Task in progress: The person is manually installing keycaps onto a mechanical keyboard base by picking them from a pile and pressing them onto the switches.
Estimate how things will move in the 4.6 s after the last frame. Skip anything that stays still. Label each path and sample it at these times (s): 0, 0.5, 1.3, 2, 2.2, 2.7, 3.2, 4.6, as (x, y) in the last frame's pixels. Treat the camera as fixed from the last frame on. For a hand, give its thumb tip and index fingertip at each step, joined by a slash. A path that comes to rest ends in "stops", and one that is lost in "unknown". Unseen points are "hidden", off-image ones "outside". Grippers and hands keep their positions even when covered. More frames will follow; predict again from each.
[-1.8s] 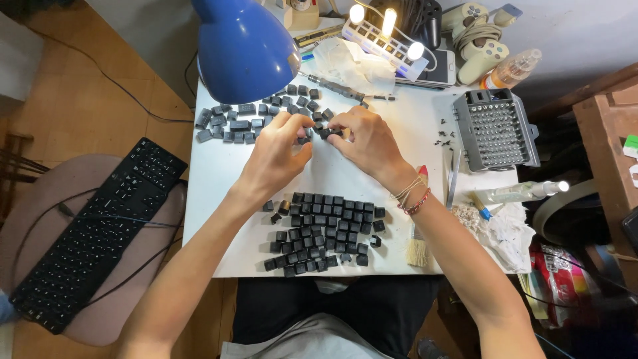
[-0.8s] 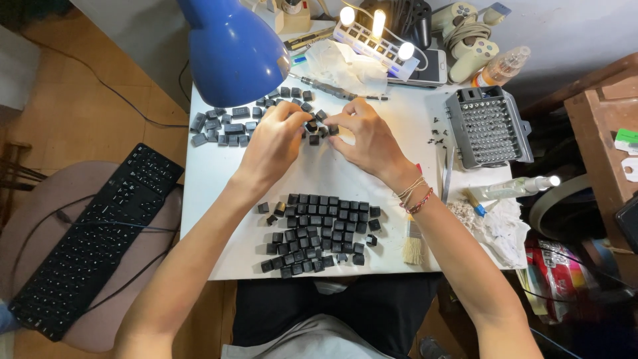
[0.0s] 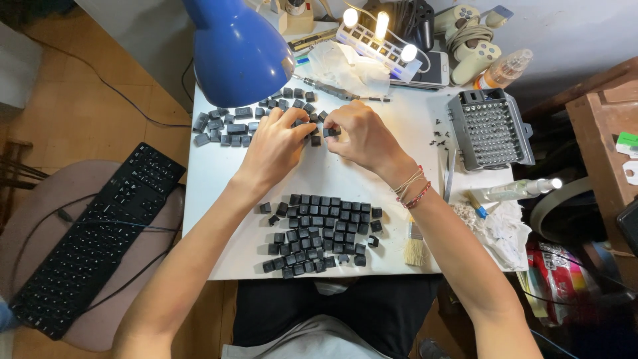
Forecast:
black keycap: (282, 209) (282, 209) (282, 209) (275, 210) (276, 202) (348, 139) (341, 111) hidden
black keycap: (265, 208) (265, 208) (265, 208) (265, 208) (267, 204) (299, 171) (324, 163) hidden
left hand: (296, 139)/(311, 129) (302, 139)/(313, 131) (303, 141)/(322, 132) (252, 226)/(260, 211) (256, 215)/(262, 207) (288, 177)/(292, 172) (324, 166)/(323, 165) (310, 158)/(312, 150)
right hand: (330, 137)/(328, 129) (329, 134)/(323, 124) (337, 130)/(332, 118) (277, 221)/(271, 213) (276, 213)/(269, 205) (346, 147)/(343, 136) (348, 114)/(339, 106) (326, 153)/(323, 151)

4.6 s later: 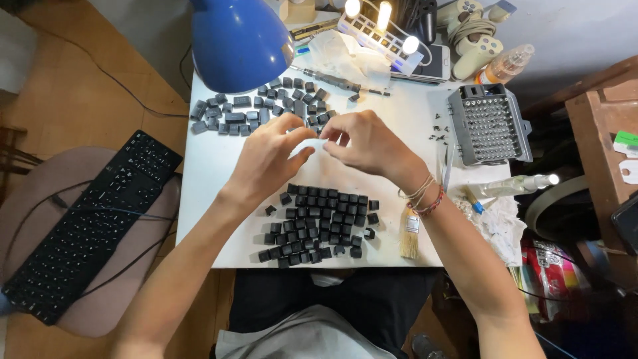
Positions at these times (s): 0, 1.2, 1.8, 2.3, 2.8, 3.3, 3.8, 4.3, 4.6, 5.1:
black keycap: (285, 198) (354, 106) (345, 106) (337, 106) (344, 106) (343, 104) (339, 103) (337, 104) hidden hidden
black keycap: (270, 210) (325, 136) hidden hidden hidden hidden hidden hidden hidden hidden
black keycap: hidden hidden (303, 188) (303, 188) (303, 188) (303, 188) (303, 188) (303, 188) (303, 188) (310, 177)
left hand: (309, 147)/(312, 139) (322, 139)/(327, 134) (335, 94)/(334, 99) (330, 96)/(330, 101) (312, 116)/(320, 107) (315, 125)/(321, 114) (320, 126)/(326, 117) (316, 129)/(323, 119) (289, 171)/(297, 158) (268, 223)/(269, 210)
right hand: (326, 142)/(323, 141) (355, 115)/(353, 101) (348, 106)/(343, 103) (343, 105)/(340, 102) (351, 110)/(346, 98) (346, 108)/(336, 99) (344, 109)/(339, 99) (345, 108)/(337, 97) (318, 162)/(310, 157) (286, 182)/(287, 178)

